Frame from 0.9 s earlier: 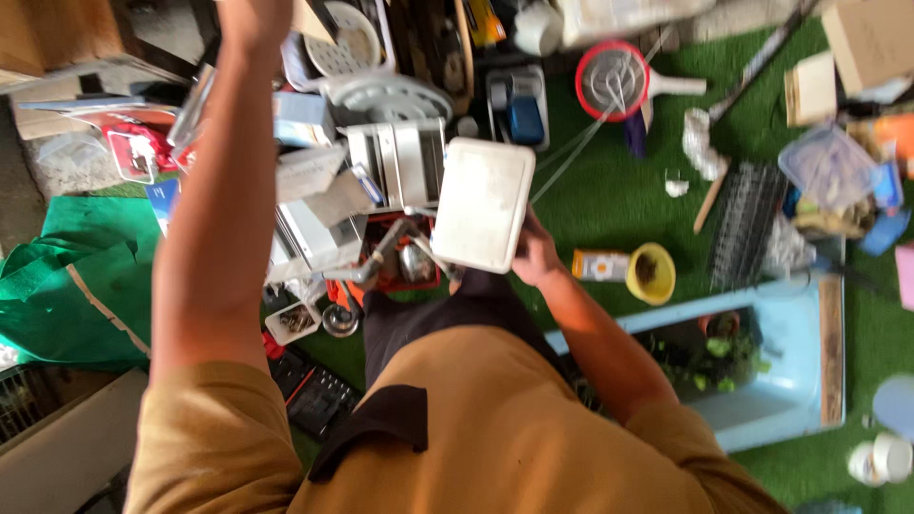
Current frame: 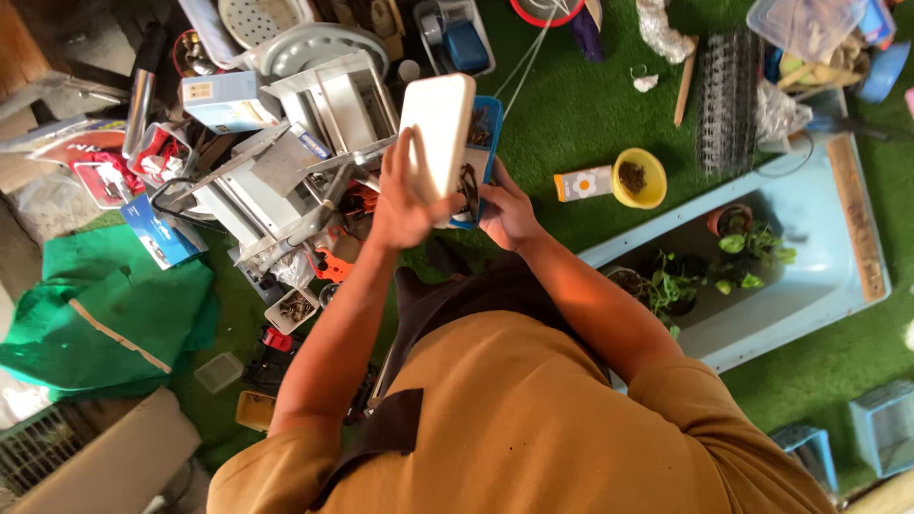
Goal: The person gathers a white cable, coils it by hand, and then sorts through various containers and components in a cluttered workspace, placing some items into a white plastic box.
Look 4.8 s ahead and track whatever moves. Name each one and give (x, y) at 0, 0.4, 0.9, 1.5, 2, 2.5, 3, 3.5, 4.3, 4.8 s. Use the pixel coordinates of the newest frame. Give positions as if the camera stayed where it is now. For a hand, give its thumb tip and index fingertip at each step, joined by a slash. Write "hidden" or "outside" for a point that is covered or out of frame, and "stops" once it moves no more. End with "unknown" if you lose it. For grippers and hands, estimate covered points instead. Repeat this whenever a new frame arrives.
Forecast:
blue plastic box with white lid: (448, 147) (546, 126) (656, 122) (727, 95) (782, 54) (888, 69) outside outside outside outside
left hand: (460, 204)/(403, 129) (568, 191)/(535, 97) (653, 194)/(671, 92) (720, 80)/(693, 74) (781, 35)/(770, 32) (892, 37)/(881, 42) outside outside outside outside
right hand: (484, 188)/(480, 147) (575, 177)/(569, 135) (680, 157)/(666, 132) (738, 124)/(738, 106) (785, 83)/(779, 81) (886, 80)/(860, 97) outside outside outside outside

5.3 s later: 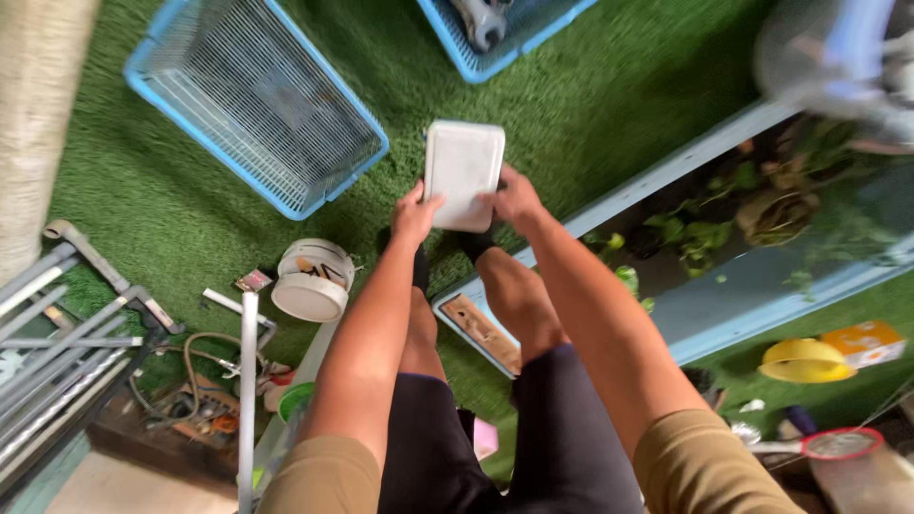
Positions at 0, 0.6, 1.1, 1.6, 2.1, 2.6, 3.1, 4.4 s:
blue plastic box with white lid: (463, 176) (457, 131) stops
yellow plastic basket of nails: (804, 361) (804, 361) (804, 361) (804, 361) (804, 361) (804, 361) (798, 361) (537, 129)
small orange and grey carton with flower print: (864, 344) (864, 344) (864, 344) (864, 344) (864, 344) (864, 344) (864, 344) (670, 91)
left hand: (442, 200)/(420, 180) (453, 203)/(440, 185) (564, 275)/(554, 247) (908, 333)/(894, 289) outside (838, 388)/(822, 362) (764, 325)/(764, 313) (516, 178)/(511, 168)
right hand: (479, 198)/(482, 172) (506, 212)/(518, 177) (649, 395)/(667, 375) (892, 454)/(910, 438) outside (764, 418)/(756, 410) (799, 352)/(804, 359) (655, 146)/(725, 80)

